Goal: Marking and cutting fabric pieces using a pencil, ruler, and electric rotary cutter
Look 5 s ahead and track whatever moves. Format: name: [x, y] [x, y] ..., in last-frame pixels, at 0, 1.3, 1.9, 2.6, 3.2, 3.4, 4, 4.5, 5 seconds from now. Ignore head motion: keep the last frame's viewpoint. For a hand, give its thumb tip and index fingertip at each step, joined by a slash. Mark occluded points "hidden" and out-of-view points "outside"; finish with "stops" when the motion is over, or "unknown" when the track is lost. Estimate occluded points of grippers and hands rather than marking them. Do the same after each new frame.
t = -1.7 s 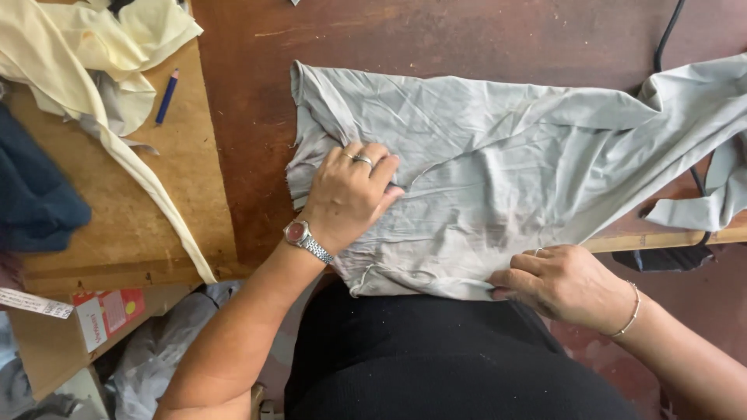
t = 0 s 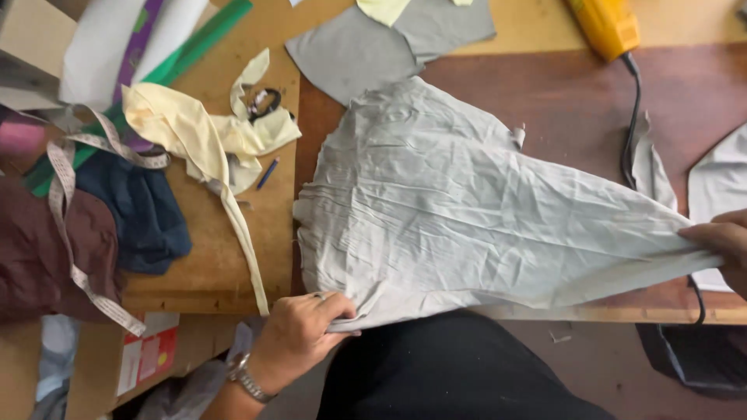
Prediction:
long wrinkled gray fabric piece: [467, 216] [478, 193] [479, 197] [488, 209] [482, 218] [483, 217] [470, 204] [494, 222] [489, 211]
left hand: [366, 334]/[347, 318] [333, 171]/[344, 169] [344, 179]/[339, 146] [321, 188]/[316, 190] [405, 150]/[400, 141] [401, 141]/[395, 145] [430, 151]/[435, 143] [437, 265]/[443, 202] [442, 267]/[432, 203]
right hand: [712, 244]/[688, 231] [497, 193]/[508, 180] [550, 263]/[574, 254] [589, 287]/[604, 287] [488, 177]/[504, 177] [486, 173]/[500, 173] [487, 160]/[491, 145] [552, 237]/[583, 199] [521, 223]/[529, 173]

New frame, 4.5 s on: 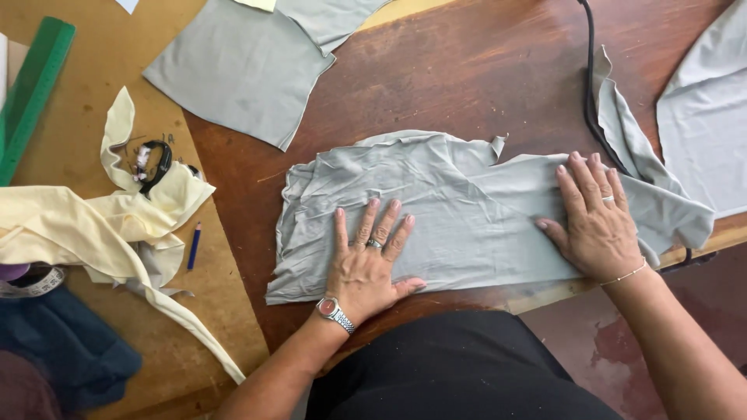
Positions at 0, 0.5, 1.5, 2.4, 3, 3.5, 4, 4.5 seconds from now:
long wrinkled gray fabric piece: [473, 222] [464, 212] [444, 220] [441, 214] [454, 203] [468, 208] [458, 202] [443, 203]
left hand: [425, 285]/[411, 218] [431, 287]/[399, 221] [447, 245]/[437, 200] [407, 245]/[375, 180] [396, 295]/[361, 228] [458, 225]/[450, 202] [458, 225]/[436, 182] [414, 166]/[409, 124]
right hand: [537, 221]/[561, 170] [501, 215]/[497, 156] [424, 170]/[413, 152] [398, 205]/[386, 162] [473, 273]/[475, 211] [433, 146]/[438, 109] [425, 158]/[415, 139] [407, 250]/[414, 179]

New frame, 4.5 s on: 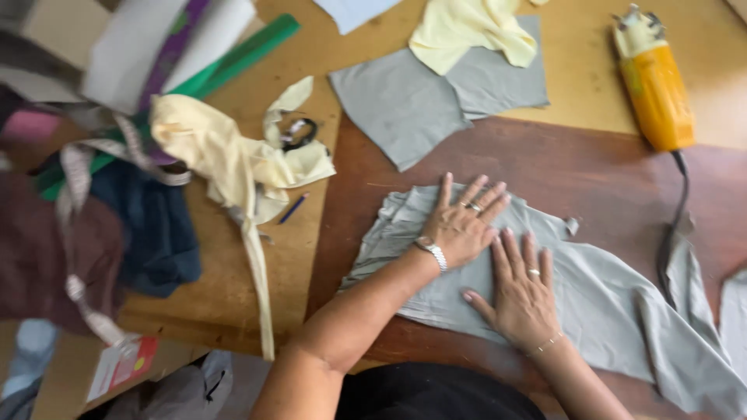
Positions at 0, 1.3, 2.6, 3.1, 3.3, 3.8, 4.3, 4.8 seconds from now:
green plastic ruler: [169, 103] [182, 98] [458, 134] [495, 349] [478, 373] [473, 350] [477, 339] [478, 326]
short blue pencil: [292, 209] [292, 209] [446, 294] hidden hidden hidden hidden hidden
left hand: [497, 231]/[508, 196] [223, 101]/[217, 100] [466, 189]/[446, 112] [501, 358]/[499, 369] [463, 392]/[431, 390] [482, 283]/[489, 241] [485, 294]/[499, 230] [484, 288]/[502, 229]
right hand: [464, 295]/[497, 239] [283, 224]/[277, 215] [459, 291]/[467, 267] outside outside [465, 415]/outside [467, 406]/[464, 417] [470, 395]/[472, 411]

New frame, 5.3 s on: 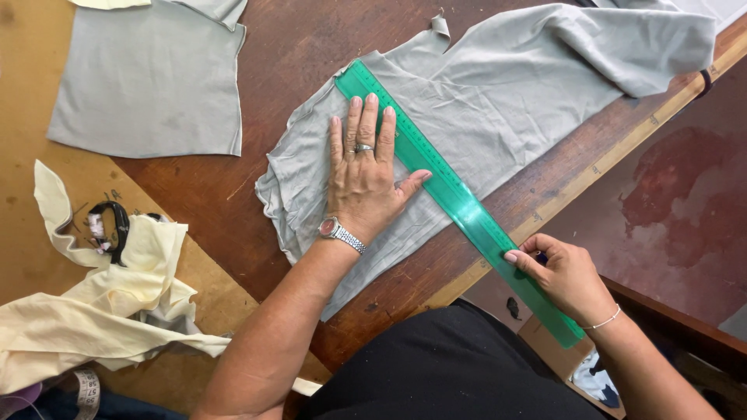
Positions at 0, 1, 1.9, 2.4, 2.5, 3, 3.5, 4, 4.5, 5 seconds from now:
green plastic ruler: [461, 204] [472, 219] [460, 207] [470, 219] [470, 217] [467, 214] [472, 219] [526, 194] [493, 221] [478, 208]
left hand: [432, 171]/[389, 108] [429, 173]/[385, 107] [429, 170]/[387, 109] [427, 171]/[385, 108] [427, 172]/[384, 107] [425, 172]/[383, 108] [428, 173]/[384, 108] [369, 70]/[359, 51] [352, 63]/[374, 56] [350, 72]/[334, 66]
right hand: [508, 255]/[522, 266] [512, 256]/[522, 266] [507, 256]/[520, 268] [509, 258]/[518, 269] [509, 257]/[518, 268] [510, 256]/[519, 268] [514, 258]/[519, 269] [575, 263]/[572, 274] [550, 268]/[550, 283] [525, 254]/[530, 275]

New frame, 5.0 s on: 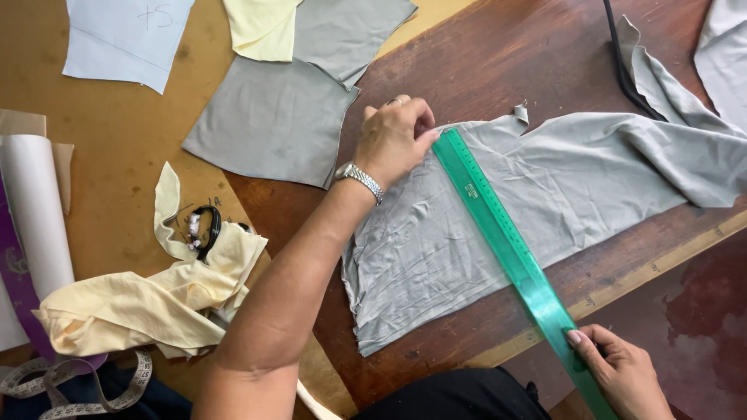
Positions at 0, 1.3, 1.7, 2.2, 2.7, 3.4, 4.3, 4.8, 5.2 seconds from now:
green plastic ruler: [528, 278] [523, 277] [521, 272] [526, 282] [577, 243] [580, 87] [591, 100] stops
short blue pencil: hidden hidden hidden hidden hidden hidden [541, 286] [545, 335] [548, 313]
left hand: [437, 136]/[427, 130] [470, 187]/[439, 140] [467, 185]/[440, 140] [465, 185]/[439, 140] [444, 164]/[428, 127] [433, 123]/[430, 132] [436, 133]/[431, 137] [452, 161]/[454, 142] [448, 173]/[446, 132]
right hand: [572, 333]/[575, 357] [561, 331]/[565, 351] [558, 330]/[562, 352] [557, 328]/[569, 358] [621, 332]/[616, 350] [635, 131]/[683, 104] [510, 267]/[513, 261] [522, 297]/[511, 298] unknown

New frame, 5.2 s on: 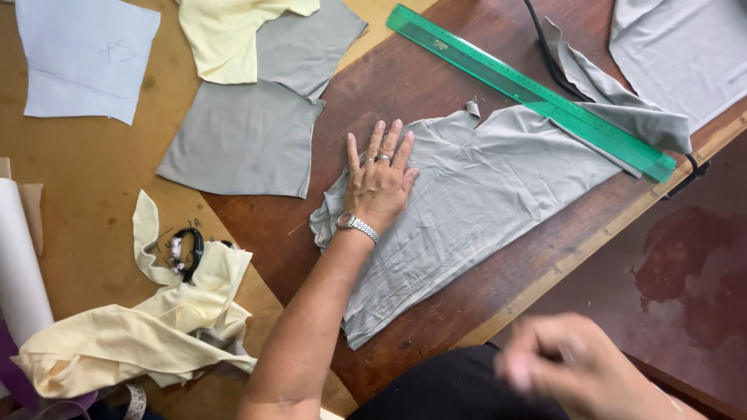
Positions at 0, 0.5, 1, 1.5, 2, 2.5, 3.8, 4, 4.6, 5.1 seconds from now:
green plastic ruler: [531, 93] [531, 93] [531, 93] [531, 93] [531, 93] [531, 93] [540, 101] [536, 99] [546, 107] [546, 107]
short blue pencil: [522, 285] [522, 265] hidden hidden hidden hidden hidden hidden hidden hidden
left hand: [417, 171]/[410, 134] [402, 164]/[412, 138] [407, 164]/[417, 140] [413, 167]/[419, 137] [422, 196]/[442, 165] [484, 293]/[469, 214] [480, 316]/[495, 245] [485, 301]/[487, 248] [468, 256]/[488, 227] [462, 271]/[486, 260]

